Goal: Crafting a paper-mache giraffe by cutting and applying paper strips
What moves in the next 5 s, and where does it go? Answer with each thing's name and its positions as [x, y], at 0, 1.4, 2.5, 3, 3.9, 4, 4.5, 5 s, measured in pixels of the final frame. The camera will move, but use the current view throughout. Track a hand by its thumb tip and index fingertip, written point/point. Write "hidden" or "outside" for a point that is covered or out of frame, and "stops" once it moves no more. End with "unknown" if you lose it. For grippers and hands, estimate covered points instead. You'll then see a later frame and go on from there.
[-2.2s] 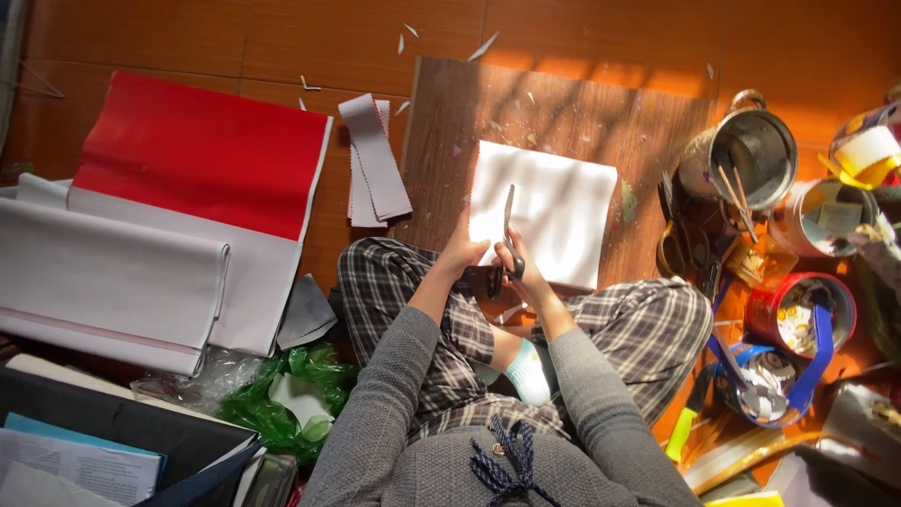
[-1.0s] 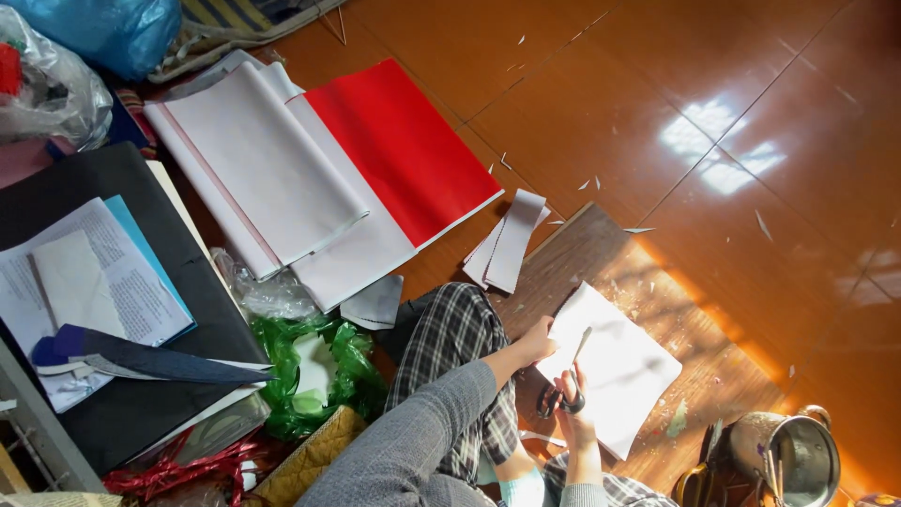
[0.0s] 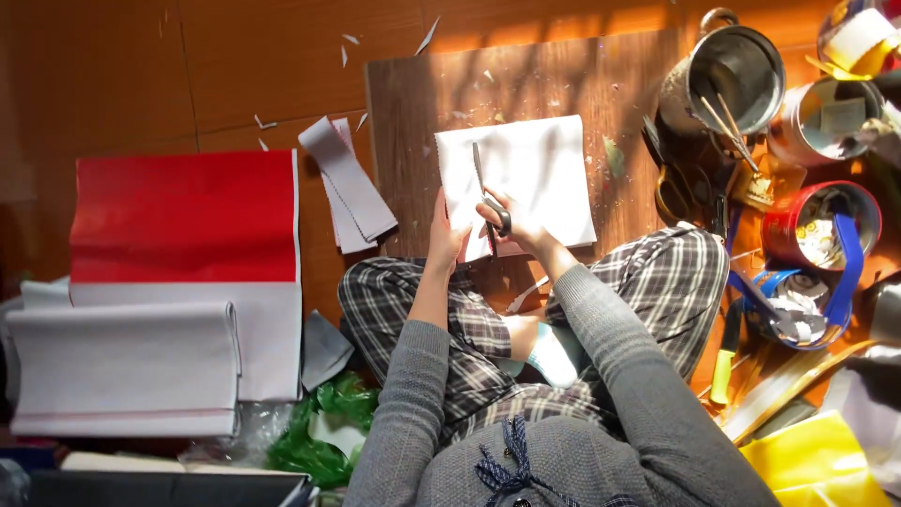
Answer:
black-handled scissors: [490, 208] [502, 182] [553, 213] [565, 214] [503, 260] [501, 264] [499, 254] [498, 250]
large folded white paper: [521, 183] [537, 193] [524, 183] [499, 166] [488, 154] [488, 156] [497, 171] [499, 185]
folded white paper strip: hidden [381, 170] [328, 196] stops
left hand: [474, 222]/[443, 182] [397, 202]/[356, 167] [499, 230]/[483, 217] [489, 223]/[467, 209] [478, 210]/[448, 188] [477, 212]/[447, 190] [484, 224]/[446, 196] [481, 219]/[442, 180]
right hand: [471, 211]/[480, 189] [485, 190]/[491, 152] [535, 228]/[558, 200] [542, 217]/[561, 208] [483, 267]/[495, 230] [482, 268]/[494, 233] [478, 261]/[493, 229] [476, 251]/[489, 222]

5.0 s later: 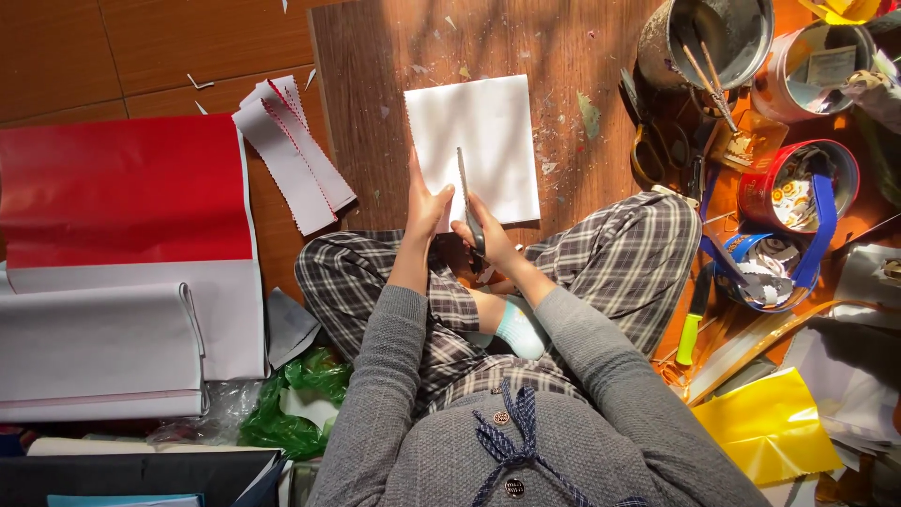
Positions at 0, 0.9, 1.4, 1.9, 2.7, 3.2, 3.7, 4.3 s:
black-handled scissors: [472, 220] [466, 169] [470, 149] [462, 150] [520, 199] [515, 194] [498, 227] [473, 223]
large folded white paper: [472, 149] [480, 156] [492, 159] [505, 156] [502, 163] [478, 142] [409, 115] [432, 119]
folded white paper strip: hidden hidden hidden [432, 146] [291, 171] stops
left hand: [454, 187]/[410, 144] [454, 196]/[418, 149] [453, 199]/[420, 148] [437, 185]/[402, 140] [471, 211]/[462, 201] [478, 205]/[449, 172] [435, 172]/[393, 155] [449, 176]/[412, 153]
right hand: [448, 223]/[462, 190] [440, 179]/[459, 149] [440, 171]/[460, 130] [441, 158]/[465, 122] [507, 220]/[527, 177] [513, 207]/[520, 172] [476, 254]/[487, 199] [460, 238]/[468, 195]

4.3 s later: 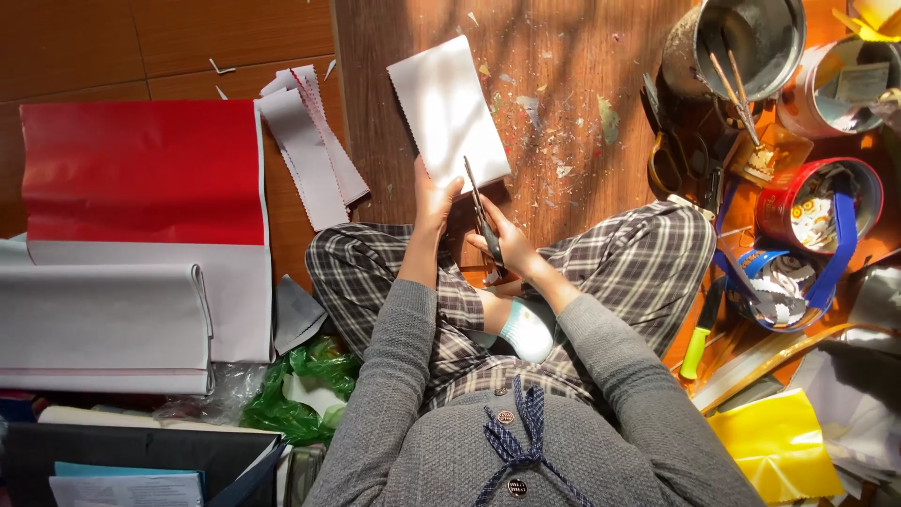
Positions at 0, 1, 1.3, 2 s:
black-handled scissors: [483, 223] [489, 209] [487, 202] [490, 185]
large folded white paper: [448, 115] [474, 154] [473, 158] [490, 172]
left hand: [461, 174]/[425, 148] [470, 191]/[434, 147] [471, 192]/[435, 147] [477, 209]/[446, 162]
right hand: [468, 237]/[479, 195] [467, 217]/[482, 184] [472, 209]/[483, 177] [464, 179]/[487, 146]

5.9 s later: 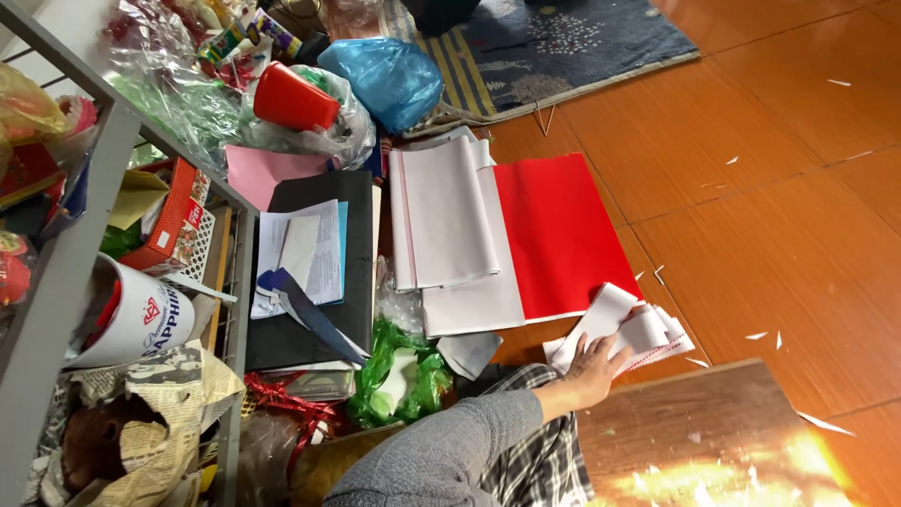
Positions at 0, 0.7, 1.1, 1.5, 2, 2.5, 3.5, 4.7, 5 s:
folded white paper strip: [598, 321] [607, 338] stops
paper-covered woven giraffe frame: hidden hidden hidden hidden hidden hidden hidden [782, 447] [785, 485]
left hand: [606, 377]/[627, 350] outside outside outside outside [581, 468]/[590, 458] [582, 497]/[600, 496] [620, 391]/[648, 373] [657, 350]/[669, 342]
right hand: [780, 459]/[797, 435] outside outside outside outside outside outside outside outside

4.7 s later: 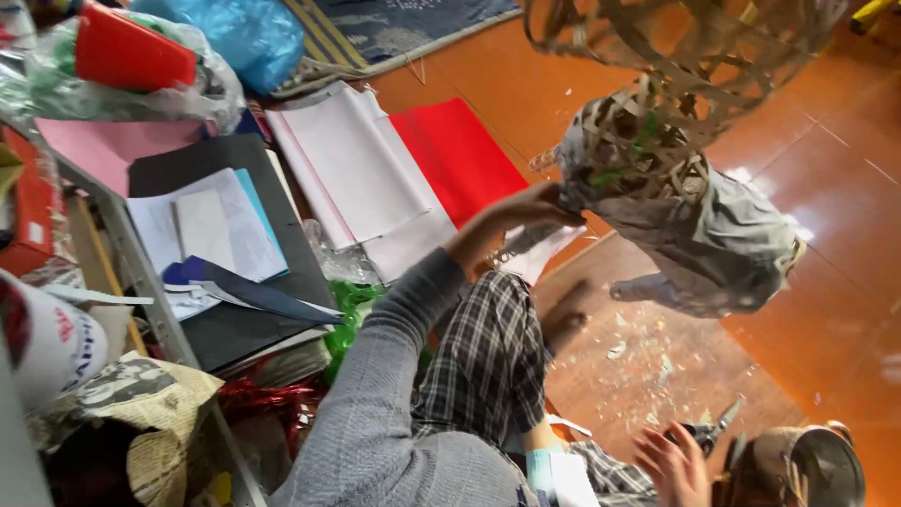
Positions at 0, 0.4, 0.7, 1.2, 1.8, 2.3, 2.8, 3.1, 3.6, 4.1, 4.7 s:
paper-covered woven giraffe frame: [683, 211] [676, 256] [666, 291] [712, 340] [708, 347] [715, 346] [727, 326] [755, 312] [663, 255] stops
left hand: [583, 223]/[594, 207] [584, 202]/[588, 195] [544, 249]/[551, 220] [589, 292]/[590, 267] [593, 325]/[603, 289] [598, 324]/[600, 302] [579, 330]/[591, 289] [575, 297]/[582, 288] [598, 279]/[611, 257] [557, 418]/[558, 413] [558, 420]/[533, 406]
right hand: [666, 437]/[672, 422] [621, 416]/[622, 404] [605, 392]/[614, 384] [657, 378]/[675, 376] [685, 406]/[691, 417] [702, 408]/[721, 412] [659, 401]/[691, 409] [642, 386]/[648, 396] [620, 325]/[611, 330] outside outside

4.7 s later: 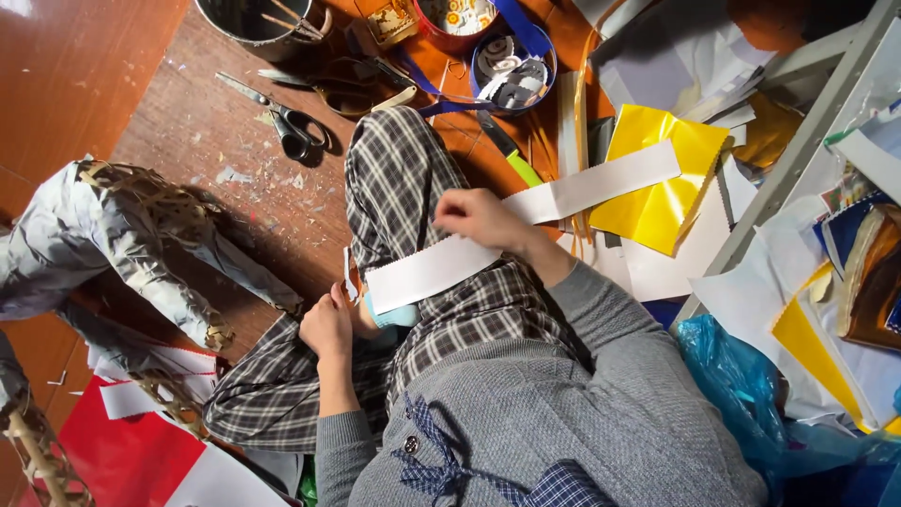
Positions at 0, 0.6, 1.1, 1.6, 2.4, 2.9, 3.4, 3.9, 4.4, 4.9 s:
dark gray paper square: hidden hidden hidden hidden [290, 420] [299, 436] [256, 437] [254, 439] [262, 371] [328, 273]
dark gray paper square: hidden hidden hidden hidden hidden hidden hidden hidden [305, 483] outside
left hand: [335, 288]/[334, 313] [363, 277]/[359, 276] [368, 246]/[362, 247] [342, 268]/[341, 264] [284, 461]/[277, 448] [268, 485]/[242, 493] [284, 486]/[286, 477] [296, 479]/[283, 467] outside [181, 373]/[179, 355]
right hand: [437, 225]/[439, 224] [586, 134]/[606, 135] unknown

